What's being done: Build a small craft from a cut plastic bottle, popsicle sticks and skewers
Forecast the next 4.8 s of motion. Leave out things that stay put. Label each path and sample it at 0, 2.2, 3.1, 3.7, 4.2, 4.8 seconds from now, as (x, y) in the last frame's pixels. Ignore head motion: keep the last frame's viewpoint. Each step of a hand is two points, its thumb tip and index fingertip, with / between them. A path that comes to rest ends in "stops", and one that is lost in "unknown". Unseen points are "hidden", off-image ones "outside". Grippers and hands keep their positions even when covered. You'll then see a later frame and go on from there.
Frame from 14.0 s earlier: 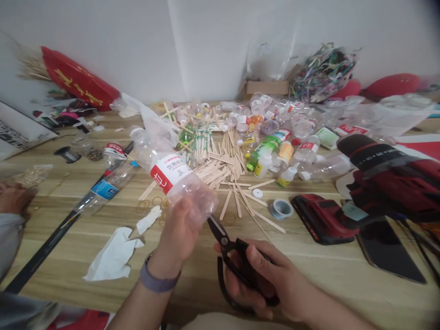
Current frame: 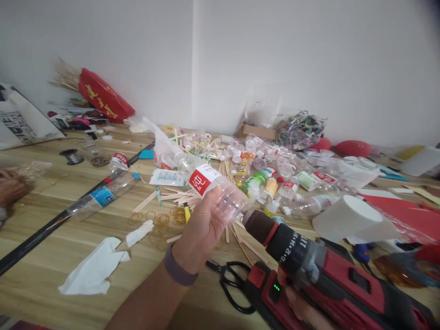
clear plastic bottle with red and white label: (210, 185) (179, 213) (179, 236) (191, 220) (187, 203) (183, 208)
black scissors: (232, 280) (232, 280) (225, 286) (229, 291) stops
thin wooden skewer: hidden (245, 254) (245, 254) (238, 241) (238, 240) (263, 253)
left hand: (217, 186)/(219, 182) (198, 220)/(184, 211) (190, 233)/(181, 228) (192, 234)/(181, 214) (201, 217)/(191, 199) (222, 309)/(227, 281)

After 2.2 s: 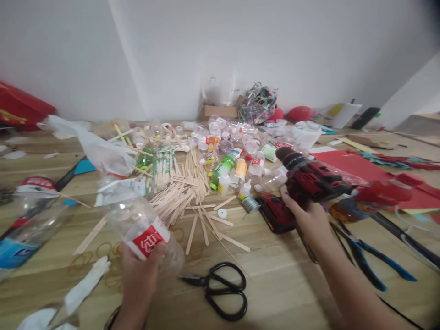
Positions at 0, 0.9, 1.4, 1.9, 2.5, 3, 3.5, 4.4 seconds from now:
clear plastic bottle with red and white label: (143, 234) (146, 266) (162, 235) (149, 220) (144, 228) stops
black scissors: (220, 287) (212, 298) (218, 301) (218, 301) (220, 302) (233, 291) (247, 263) (246, 259)
thin wooden skewer: (223, 245) (223, 245) (219, 239) (218, 238) (243, 249) (261, 237) (276, 225) (205, 258)
left hand: (165, 239)/(145, 233) (151, 268)/(142, 259) (160, 259)/(142, 237) (166, 235)/(148, 218) (213, 329)/(213, 294) (221, 314)/(232, 297) (237, 284)/(247, 266) (227, 273)/(230, 280)
right hand: (286, 198)/(289, 193) (230, 309)/(214, 302) (232, 257)/(232, 260) (233, 252)/(235, 262) (244, 254)/(241, 249) (272, 259)/(270, 255) (294, 261)/(291, 258) (237, 294)/(232, 301)

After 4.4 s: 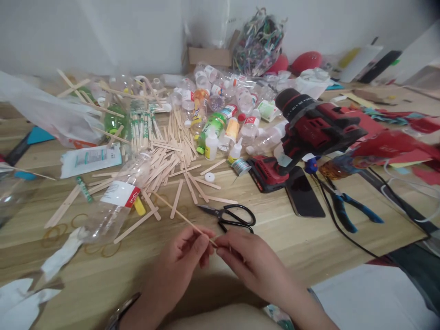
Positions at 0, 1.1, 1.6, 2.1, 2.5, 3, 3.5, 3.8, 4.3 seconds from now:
black scissors: (230, 217) (230, 217) (230, 217) (230, 218) (241, 227) (215, 242) (234, 263) (244, 226) (207, 216)
thin wooden skewer: (187, 221) hidden hidden hidden (146, 238) stops
wooden popsicle stick: (177, 199) (177, 199) (177, 196) (179, 193) (192, 217) (181, 241) stops
left hand: (209, 233)/(214, 237) (168, 206)/(162, 208) (165, 203)/(169, 209) (173, 202)/(173, 207) (175, 233)/(178, 235) (213, 259)/(219, 267) (223, 278)/(229, 282) (201, 266)/(206, 261) (188, 274)/(194, 256)

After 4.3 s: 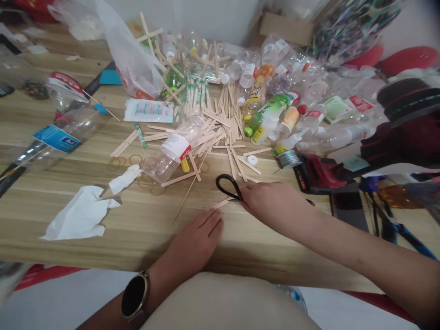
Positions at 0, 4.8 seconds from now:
black scissors: (244, 193) (246, 227)
right hand: (249, 197)/(247, 199) (246, 214)/(240, 224)

